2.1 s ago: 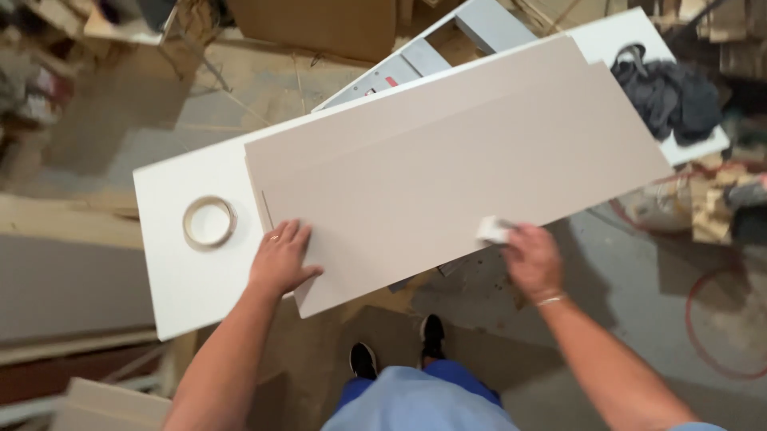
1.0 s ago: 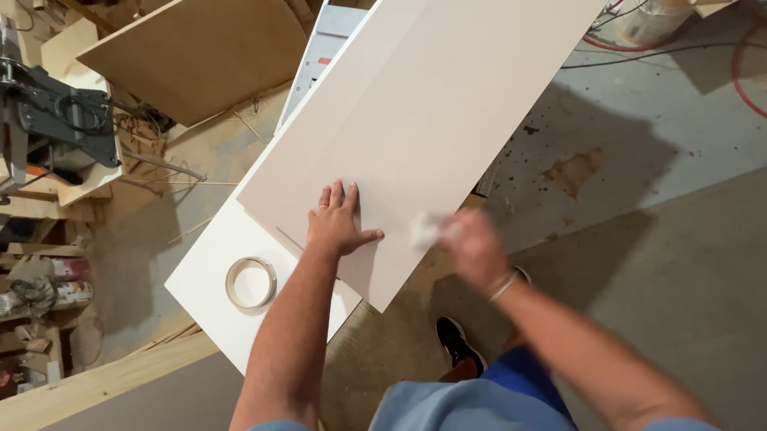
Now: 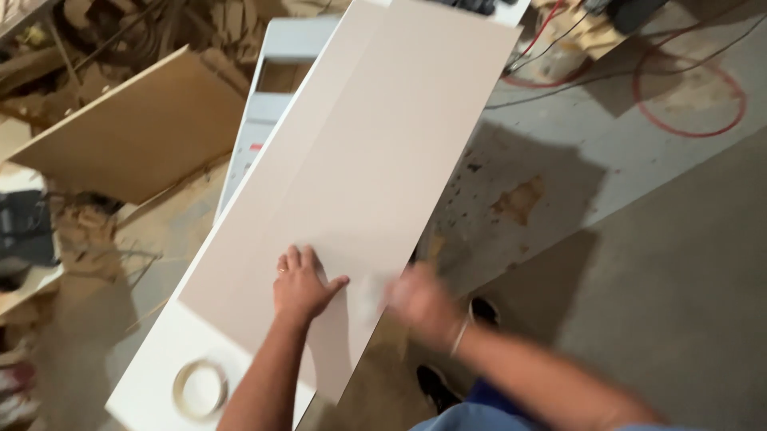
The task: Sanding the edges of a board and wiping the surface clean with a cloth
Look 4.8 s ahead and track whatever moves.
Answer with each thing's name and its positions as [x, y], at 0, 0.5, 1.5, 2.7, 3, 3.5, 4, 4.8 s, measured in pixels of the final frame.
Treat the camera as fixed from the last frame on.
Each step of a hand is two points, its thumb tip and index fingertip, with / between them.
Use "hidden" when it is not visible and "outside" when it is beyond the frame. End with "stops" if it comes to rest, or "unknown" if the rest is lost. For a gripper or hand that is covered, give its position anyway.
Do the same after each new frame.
white sanding block with dark strips: [379, 296] [487, 91] [507, 40] [460, 160] [537, 9] [451, 164] [394, 292] [387, 310]
left hand: [346, 279]/[306, 250] [376, 249]/[334, 223] [393, 202]/[342, 169] [394, 200]/[345, 167] [396, 199]/[346, 166] [363, 231]/[327, 191] [331, 289]/[281, 260] [330, 304]/[282, 270]
right hand: [382, 306]/[388, 299] [500, 109]/[487, 95] [509, 40]/[512, 55] [471, 167]/[455, 154] [537, 27]/[533, 2] [455, 162]/[439, 167] [409, 305]/[386, 308] [392, 324]/[381, 320]

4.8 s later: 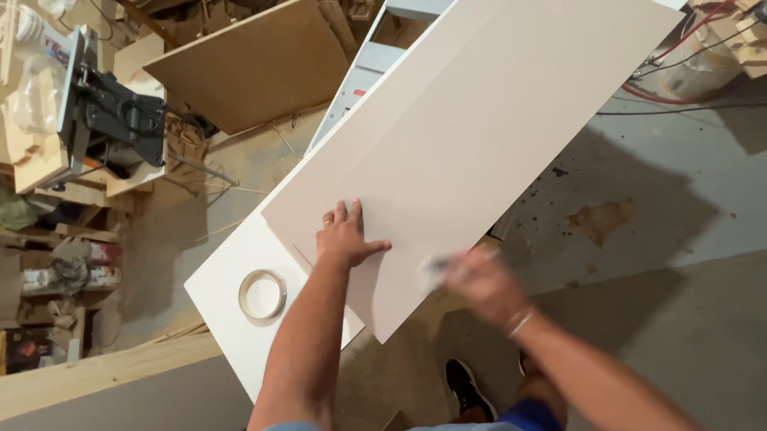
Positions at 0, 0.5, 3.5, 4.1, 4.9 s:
white sanding block with dark strips: [446, 267] [384, 338] [549, 162] [491, 216] [397, 337]
left hand: [392, 244]/[355, 202] [388, 246]/[354, 202] [347, 222]/[347, 207] [393, 241]/[359, 194] [400, 244]/[362, 199]
right hand: [447, 282]/[436, 275] [387, 349]/[386, 346] [555, 173]/[547, 157] [490, 229]/[482, 226] [406, 354]/[389, 350]

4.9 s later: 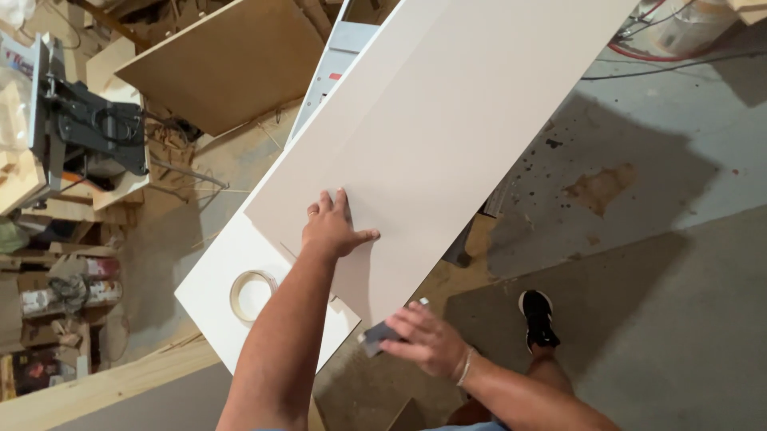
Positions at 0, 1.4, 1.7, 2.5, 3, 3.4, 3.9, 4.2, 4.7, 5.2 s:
white sanding block with dark strips: [388, 330] [465, 204] [570, 79] [587, 65] outside outside outside stops
dark gray cloth: outside outside outside outside outside outside outside outside outside [432, 157]
left hand: [382, 234]/[339, 191] [378, 234]/[338, 189] [378, 235]/[339, 190] [371, 254]/[340, 208] unknown
right hand: [399, 347]/[381, 344] [481, 202]/[484, 229] [558, 116]/[567, 80] [586, 92]/[589, 63] outside outside outside outside outside [419, 167]/[401, 141]

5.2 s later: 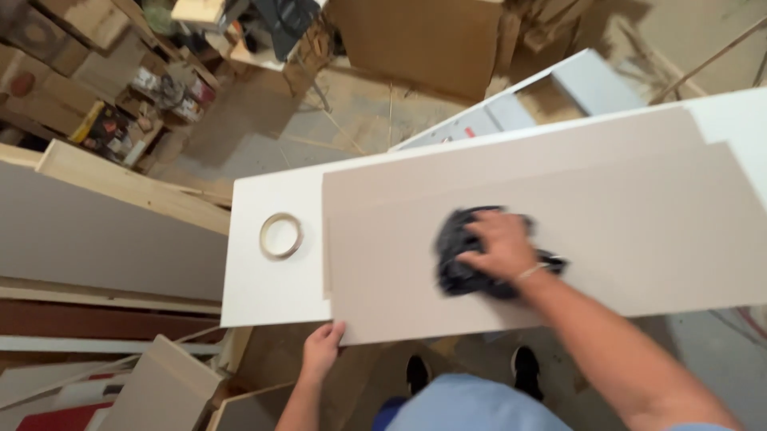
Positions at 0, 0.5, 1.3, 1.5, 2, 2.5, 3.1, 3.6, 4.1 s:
dark gray cloth: [482, 253] [416, 319] [347, 326] [433, 322] [527, 311] [695, 285] [727, 290] [656, 298] hidden
left hand: [342, 325]/[345, 333] [344, 307]/[347, 322] [335, 301]/[343, 316] [334, 299]/[324, 321] [437, 295]/[420, 249] [471, 295]/[464, 229] [470, 290]/[462, 229] [492, 290]/[479, 228] [497, 277]/[482, 231]
right hand: [463, 258]/[468, 227] [412, 333]/[416, 318] [335, 341]/[343, 330] [430, 334]/[436, 321] [499, 316]/[514, 321] [687, 286]/[720, 278] [728, 280]/outside [639, 293]/[685, 282] unknown

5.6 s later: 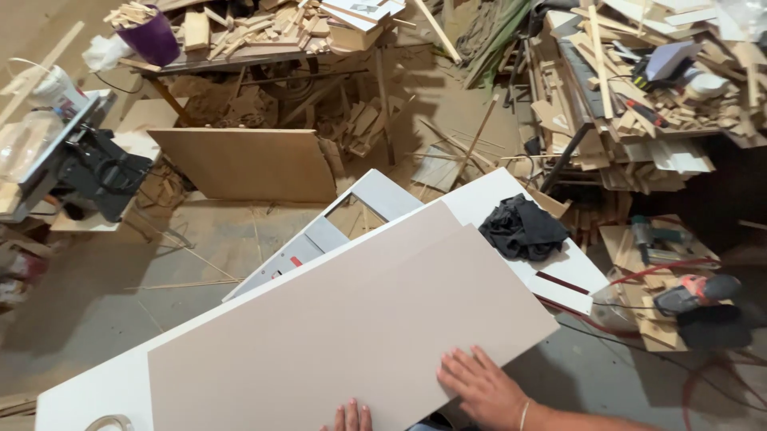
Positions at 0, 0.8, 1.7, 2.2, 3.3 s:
beige laminated board: [360, 353] [334, 341] [318, 325] [323, 325] [308, 336]
left hand: [366, 418]/[363, 407] [268, 363]/[259, 352] [211, 382]/[193, 379] [311, 293]/[277, 294] [309, 296]/[259, 323]
right hand: [454, 411]/[434, 374] [411, 282]/[405, 271] [396, 273]/[391, 257] [404, 324]/[421, 327] [387, 361]/[369, 358]

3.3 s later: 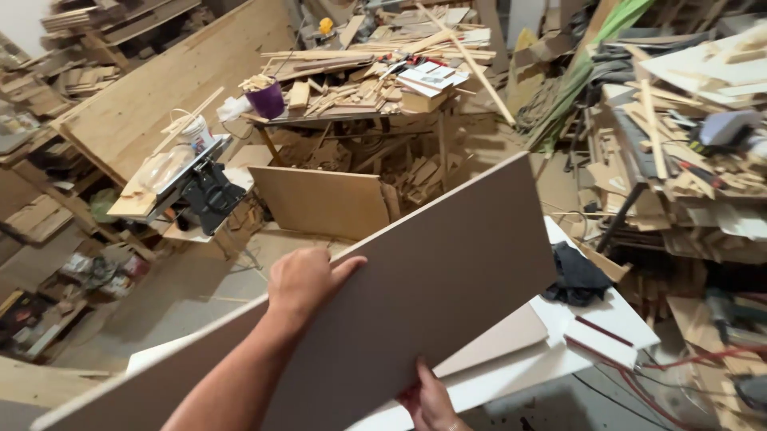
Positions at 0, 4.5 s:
beige laminated board: [354, 329] [402, 326]
left hand: [363, 258]/[322, 278] [325, 396]/[304, 364]
right hand: [420, 358]/[404, 356] [599, 337]/[607, 310]

